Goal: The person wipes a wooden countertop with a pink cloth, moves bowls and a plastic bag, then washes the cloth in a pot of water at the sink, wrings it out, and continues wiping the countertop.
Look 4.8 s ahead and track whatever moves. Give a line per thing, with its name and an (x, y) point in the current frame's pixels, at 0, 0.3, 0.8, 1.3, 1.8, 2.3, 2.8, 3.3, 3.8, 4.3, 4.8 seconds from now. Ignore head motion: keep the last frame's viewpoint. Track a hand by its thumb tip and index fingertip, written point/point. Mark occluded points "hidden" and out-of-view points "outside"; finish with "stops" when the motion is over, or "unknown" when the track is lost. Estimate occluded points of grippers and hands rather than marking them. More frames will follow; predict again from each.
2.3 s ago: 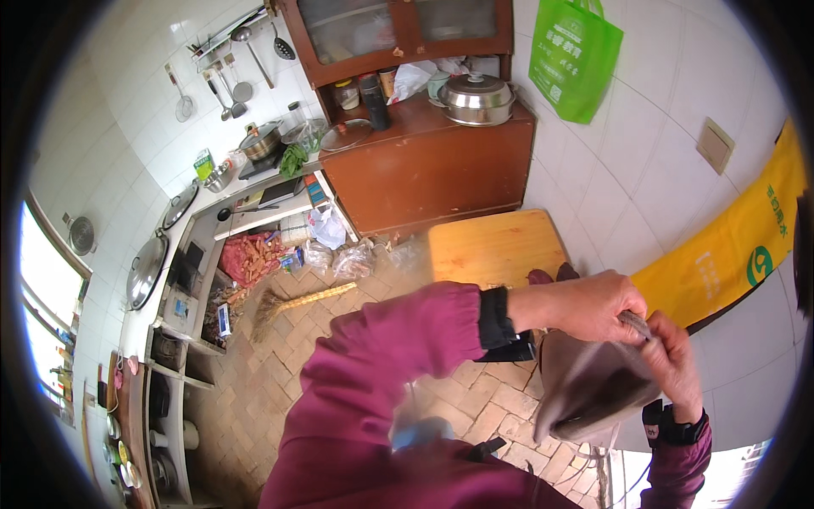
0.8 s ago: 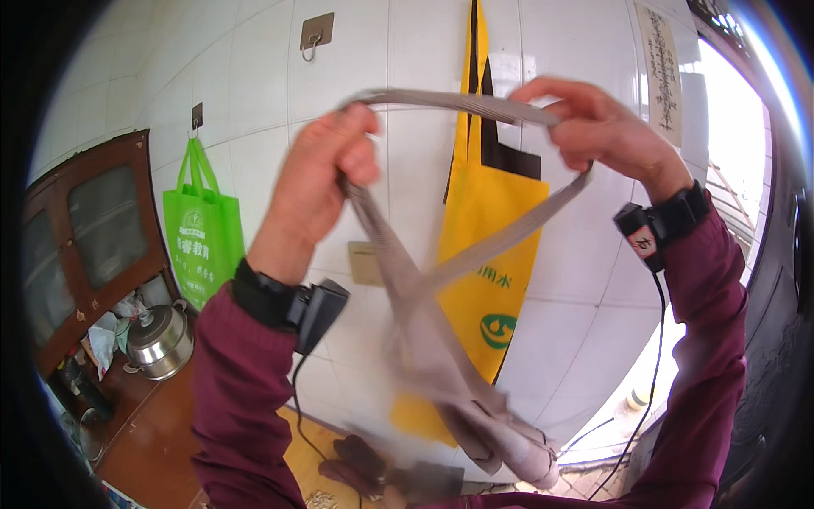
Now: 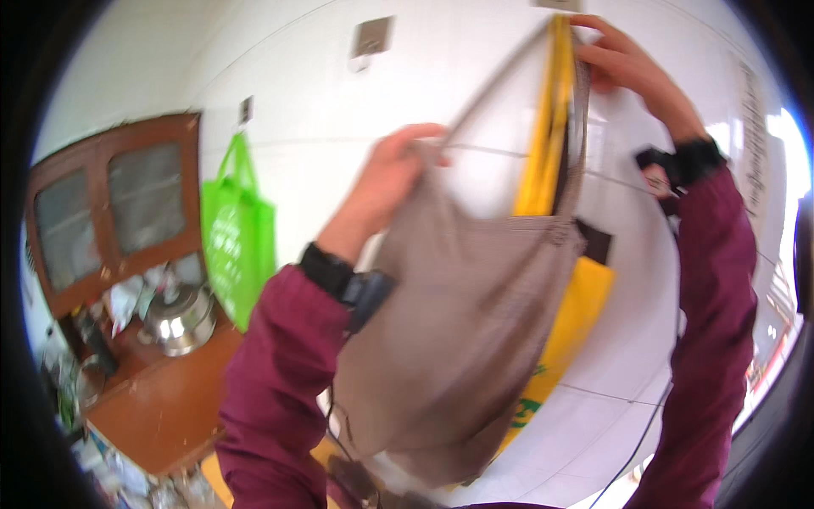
left hand: (428, 158)/(443, 129) (400, 256)/(396, 204) outside unknown

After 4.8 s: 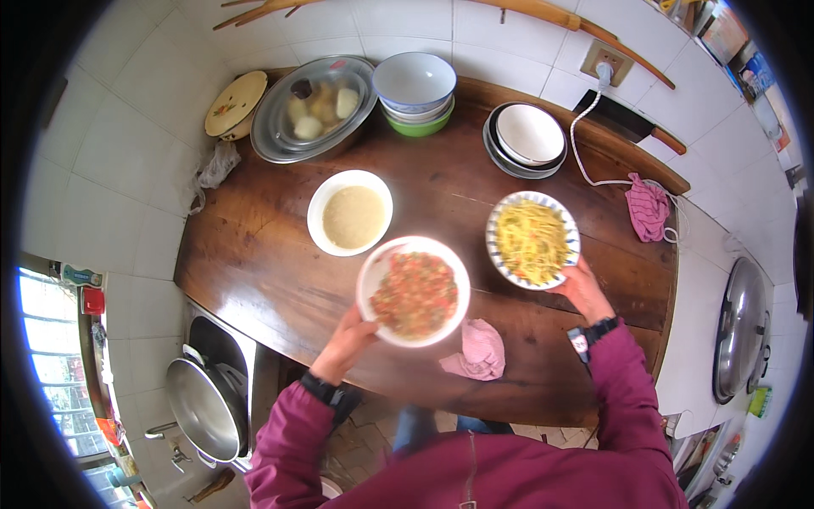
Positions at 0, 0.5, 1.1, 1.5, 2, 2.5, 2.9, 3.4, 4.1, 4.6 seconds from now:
light pink cloth: (478, 352) (478, 352) (472, 348) (296, 277) (277, 187) (320, 224) (292, 185) (271, 160) (333, 202) (414, 169)
white bowl of diced red vegetables: (413, 291) (573, 244) stops
striped bowl of shredded potato: (532, 241) (655, 262) stops
white bowl of porridge: (350, 213) (350, 213) (350, 213) (350, 213) (353, 213) (413, 210) (465, 192) (450, 187) (547, 129) (545, 135)
left hand: (376, 325)/(381, 294) (547, 259)/(544, 231) (463, 363)/(484, 348) (295, 284)/(293, 260) (279, 187)/(270, 170) (330, 233)/(344, 213) (293, 183)/(300, 170) (278, 158)/(283, 143) (340, 213)/(352, 190) (418, 176)/(430, 156)
right hand: (563, 269)/(557, 245) (654, 295)/(652, 283) (588, 331)/(576, 332) (447, 332)/(439, 324) (404, 220)/(406, 218) (452, 220)/(449, 218) (503, 214)/(498, 213) (492, 215)/(483, 211) (575, 153)/(565, 157) (568, 154)/(565, 158)

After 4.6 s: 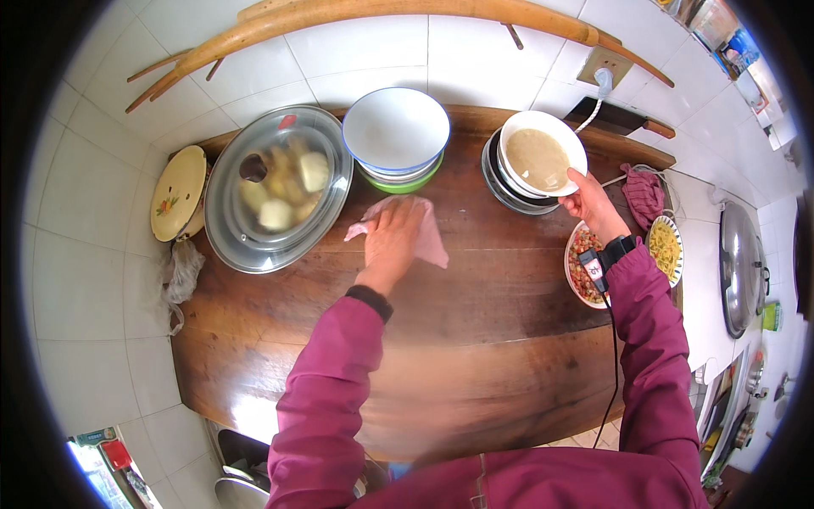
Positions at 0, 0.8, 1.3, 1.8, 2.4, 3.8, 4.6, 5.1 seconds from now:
light pink cloth: (410, 229) (462, 202) (372, 255) (263, 301) (252, 269) (386, 430) (597, 373) (636, 367)
crumpled clear plastic bag: (182, 275) (182, 275) (182, 275) (182, 275) (186, 263) (192, 267) (194, 307) (211, 335)
left hand: (413, 232)/(420, 206) (461, 203)/(465, 177) (368, 267)/(372, 241) (222, 299)/(214, 280) (175, 272)/(169, 255) (172, 278)/(168, 256) (171, 310)/(163, 302) (321, 317)/(317, 303)
right hand: (569, 168)/(563, 171) (602, 191)/(588, 187) (405, 284)/(393, 267) (265, 318)/(242, 299) (249, 289)/(234, 266) (363, 460)/(343, 453) (604, 396)/(611, 377) (644, 389)/(653, 372)

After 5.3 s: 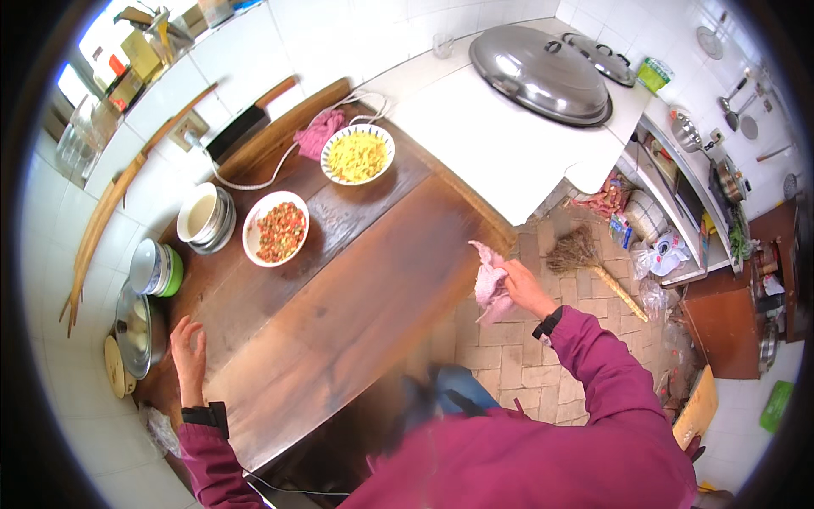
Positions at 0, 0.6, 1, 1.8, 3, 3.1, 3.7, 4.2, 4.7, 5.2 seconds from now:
light pink cloth: (491, 282) (529, 179) (457, 158) (406, 123) (470, 125) (470, 125) (470, 125) hidden hidden hidden
dark pink cloth: (319, 132) (319, 132) (319, 132) (319, 132) (319, 132) (319, 132) (326, 103) (297, 229) outside outside
left hand: (200, 336)/(196, 328) (373, 275)/(370, 264) (396, 300)/(391, 289) (439, 156)/(426, 137) (325, 180)/(325, 178) (331, 186)/(330, 183) (314, 253)/(313, 247) (328, 250)/(263, 250) outside outside
right hand: (509, 276)/(498, 261) (536, 183)/(534, 162) (458, 165)/(447, 145) (408, 124)/(393, 111) (430, 102)/(419, 101) (418, 98)/(407, 98) (334, 89)/(324, 85) (295, 203)/(281, 217) (304, 508)/outside outside

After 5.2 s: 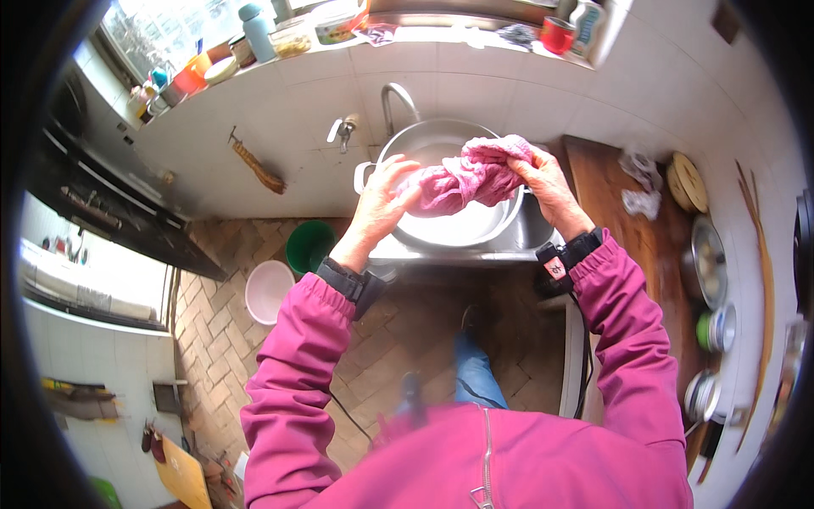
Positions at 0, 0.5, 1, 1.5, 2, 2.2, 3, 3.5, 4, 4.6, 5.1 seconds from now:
dark pink cloth: (468, 176) (447, 190) (434, 209) (456, 172) (465, 218) (440, 215) (444, 196) (453, 197) (443, 188) (445, 201) (446, 189)
left hand: (415, 191)/(418, 167) (419, 205)/(405, 194) (376, 181)/(359, 165) (377, 176)/(370, 177) (375, 178)/(371, 179) (374, 181)/(370, 180) (432, 190)/(420, 201) (432, 180)/(457, 191) (439, 174)/(450, 180) (419, 181)/(410, 187) (424, 166)/(456, 184)
right hand: (508, 159)/(500, 149) (468, 232)/(449, 214) (435, 235)/(429, 229) (467, 186)/(456, 179) (469, 245)/(457, 240) (440, 237)/(428, 230) (462, 207)/(454, 201) (449, 164)/(447, 169) (432, 169)/(436, 165) (461, 212)/(460, 196) (446, 174)/(439, 173)

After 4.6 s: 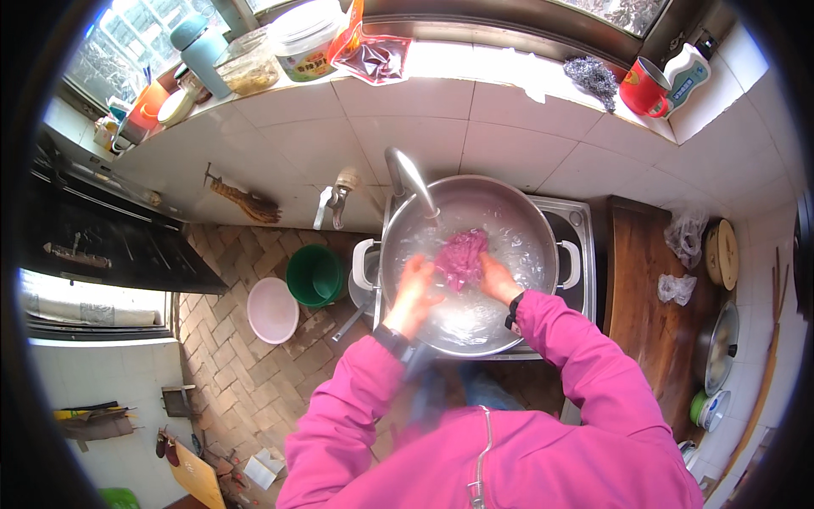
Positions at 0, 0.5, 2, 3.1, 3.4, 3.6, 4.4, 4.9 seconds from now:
dark pink cloth: (462, 257) (467, 283) (466, 262) (473, 274) (480, 277) (488, 289) (479, 272) (473, 284)
left hand: (434, 263)/(423, 256) (441, 246)/(477, 262) (443, 263)/(429, 257) (485, 274)/(487, 262) (484, 257)/(488, 256) (472, 258)/(486, 266) (456, 242)/(482, 247) (471, 253)/(481, 254)
right hand: (479, 272)/(480, 251) (468, 278)/(460, 269) (493, 253)/(491, 239) (464, 277)/(465, 266) (471, 265)/(467, 261) (473, 263)/(469, 265) (474, 262)/(477, 253) (465, 290)/(473, 280)

